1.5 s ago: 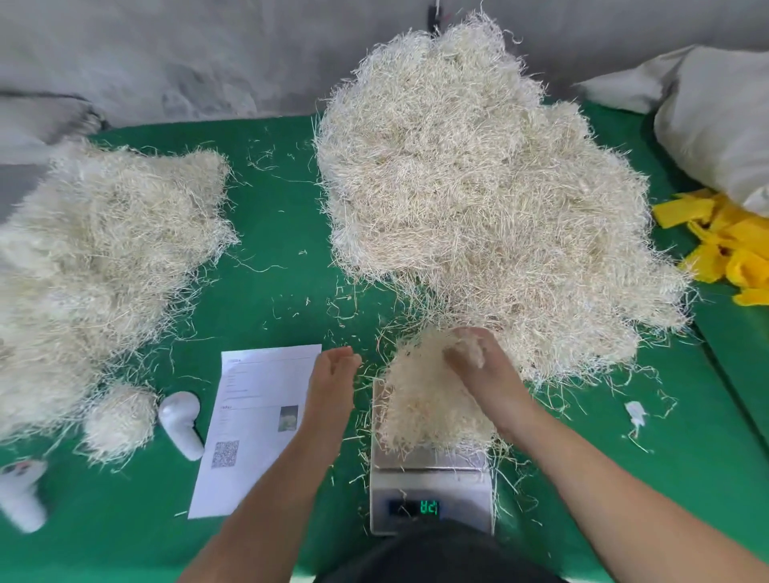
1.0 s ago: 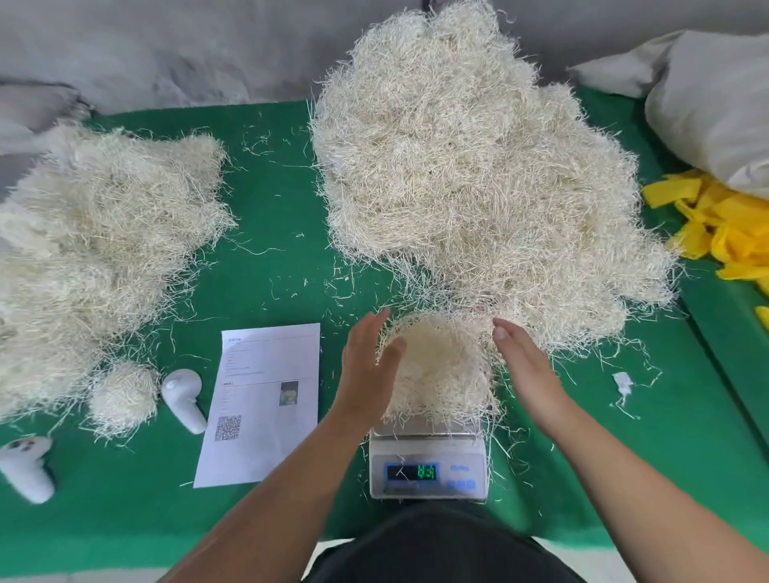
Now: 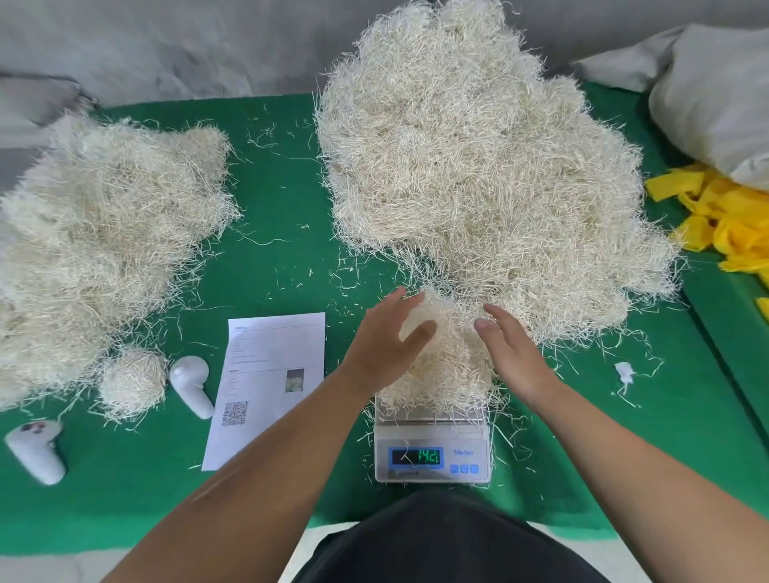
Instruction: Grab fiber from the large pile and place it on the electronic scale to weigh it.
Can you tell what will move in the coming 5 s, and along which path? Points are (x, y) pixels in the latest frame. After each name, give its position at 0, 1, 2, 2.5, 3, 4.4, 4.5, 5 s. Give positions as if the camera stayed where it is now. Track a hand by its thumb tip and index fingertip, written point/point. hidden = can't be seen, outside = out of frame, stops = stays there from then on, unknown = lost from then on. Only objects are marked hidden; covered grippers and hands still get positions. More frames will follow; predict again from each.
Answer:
pale fiber bundle: (440, 358) (440, 358) (440, 358) (436, 360) (435, 342) (447, 347) (447, 353) (423, 372)
left hand: (434, 321)/(421, 292) (387, 312)/(380, 294) (435, 364)/(428, 320) (437, 353)/(415, 298) (414, 294)/(402, 285) (433, 315)/(431, 327) (435, 339)/(434, 350) (352, 369)/(354, 370)
right hand: (479, 320)/(484, 301) (458, 334)/(466, 309) (447, 359)/(450, 311) (455, 340)/(458, 330) (470, 306)/(466, 287) (460, 264)/(481, 271) (495, 263)/(503, 261) (564, 186)/(587, 197)

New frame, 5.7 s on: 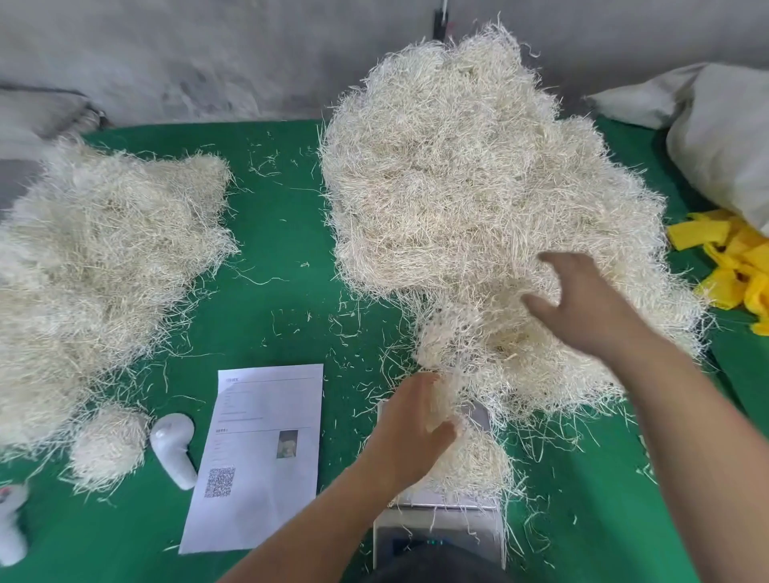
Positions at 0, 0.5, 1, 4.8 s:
pale fiber bundle: (457, 451) (435, 435) (442, 452) (439, 374)
left hand: (457, 418)/(447, 382) (391, 383)/(400, 366) (421, 398)/(423, 381) (408, 368)/(413, 362)
right hand: (520, 299)/(537, 252) (479, 430)/(477, 427) (460, 414)/(459, 381) (435, 367)/(453, 350)

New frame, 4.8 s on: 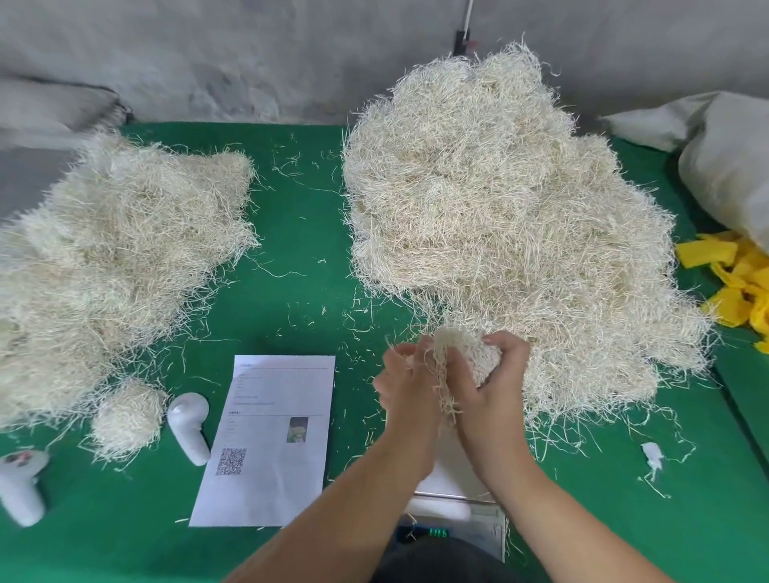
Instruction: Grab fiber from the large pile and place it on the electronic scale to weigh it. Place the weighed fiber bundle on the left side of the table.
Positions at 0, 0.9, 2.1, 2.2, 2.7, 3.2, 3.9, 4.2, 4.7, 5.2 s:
pale fiber bundle: (454, 361) (455, 360) (443, 340) (457, 341) (402, 338) (439, 318) (341, 323) (99, 275) hidden hidden
left hand: (423, 356)/(428, 351) (448, 326)/(434, 339) (425, 311)/(473, 327) (440, 306)/(500, 336) (390, 288)/(402, 302) (423, 301)/(426, 309) (361, 306)/(342, 295) (171, 296)/(132, 261) (231, 308)/(217, 284) (457, 381)/(461, 346)
right hand: (452, 353)/(470, 338) (468, 340)/(471, 346) (429, 313)/(424, 324) (445, 308)/(439, 341) (487, 295)/(465, 270) (435, 286)/(441, 295) (377, 294)/(381, 280) (246, 302)/(256, 273) (314, 318)/(315, 283) (512, 369)/(521, 299)

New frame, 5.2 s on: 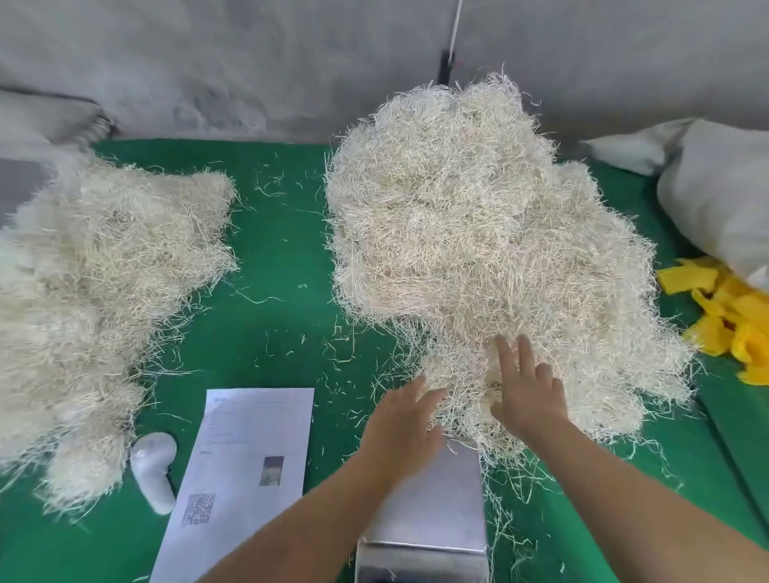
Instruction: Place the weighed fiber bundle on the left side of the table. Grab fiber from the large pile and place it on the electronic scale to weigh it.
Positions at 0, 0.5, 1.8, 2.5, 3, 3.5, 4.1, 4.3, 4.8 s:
pale fiber bundle: hidden (477, 381) (456, 330) (438, 331) (424, 331) (347, 371) (424, 341) (415, 343) (346, 340)
left hand: (439, 421)/(443, 383) (488, 428)/(458, 351) (384, 314)/(367, 295) unknown
right hand: (496, 406)/(505, 333) (494, 398)/(493, 373) (563, 339)/(565, 323) unknown

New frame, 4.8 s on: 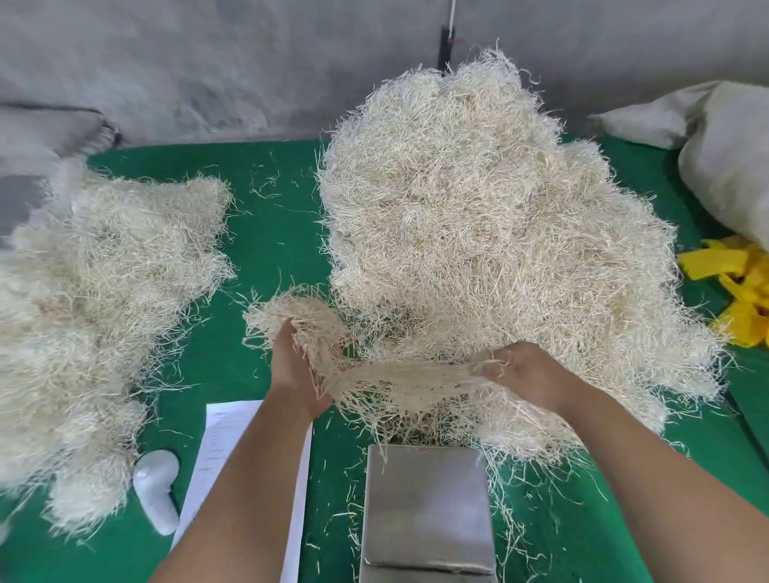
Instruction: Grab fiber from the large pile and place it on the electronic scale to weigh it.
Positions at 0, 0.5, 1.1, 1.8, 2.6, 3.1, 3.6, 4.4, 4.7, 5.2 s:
pale fiber bundle: (336, 355) (334, 359) (407, 408) (388, 479) (418, 505) (418, 521) (418, 521) (390, 499) (403, 442) (371, 428)
left hand: (289, 317)/(318, 332) (291, 323)/(327, 334) (358, 402)/(369, 377) (375, 439)/(407, 441) (340, 476)/(325, 449) (406, 532)/(385, 450) (409, 543)/(406, 474) (384, 459)/(381, 445) (390, 419)/(411, 417) (372, 400)/(389, 405)
right hand: (472, 364)/(471, 370) (491, 341)/(537, 310) (403, 399)/(405, 387) (384, 527)/(408, 443) (465, 487)/(460, 435) (436, 518)/(447, 447) (428, 547)/(437, 466) (380, 510)/(388, 463) (407, 448)/(397, 431) (345, 503)/(392, 406)

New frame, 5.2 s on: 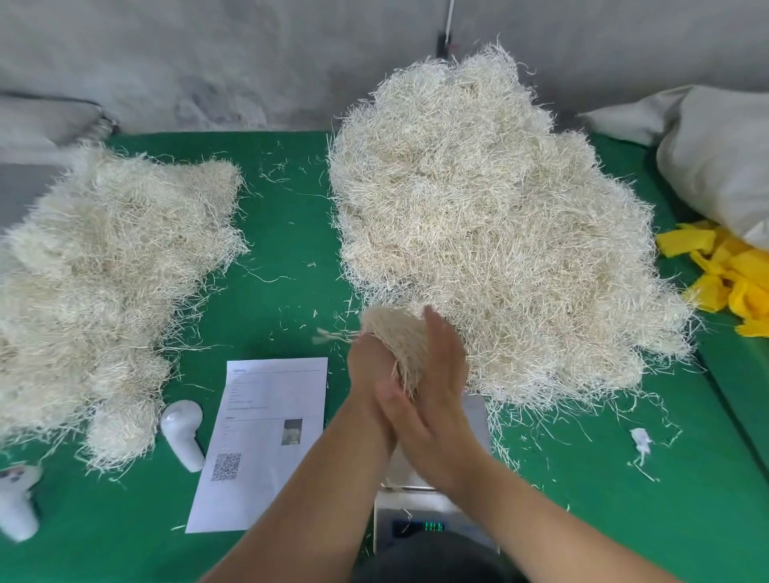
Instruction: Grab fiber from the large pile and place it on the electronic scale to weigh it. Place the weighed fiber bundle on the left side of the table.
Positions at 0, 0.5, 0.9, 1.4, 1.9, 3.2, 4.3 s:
pale fiber bundle: (396, 343) (430, 371) (424, 367) (411, 348) (439, 366) (395, 330) hidden
left hand: (392, 333)/(408, 332) (446, 369)/(456, 371) (420, 327)/(451, 343) (419, 314)/(411, 302) (427, 318)/(453, 324) (388, 303)/(401, 319) (380, 363)/(377, 331)
right hand: (384, 380)/(419, 313) (392, 318)/(408, 363) (414, 330)/(396, 314) (417, 324)/(398, 323) (428, 320)/(429, 290) (384, 347)/(406, 296) (446, 355)/(457, 315)

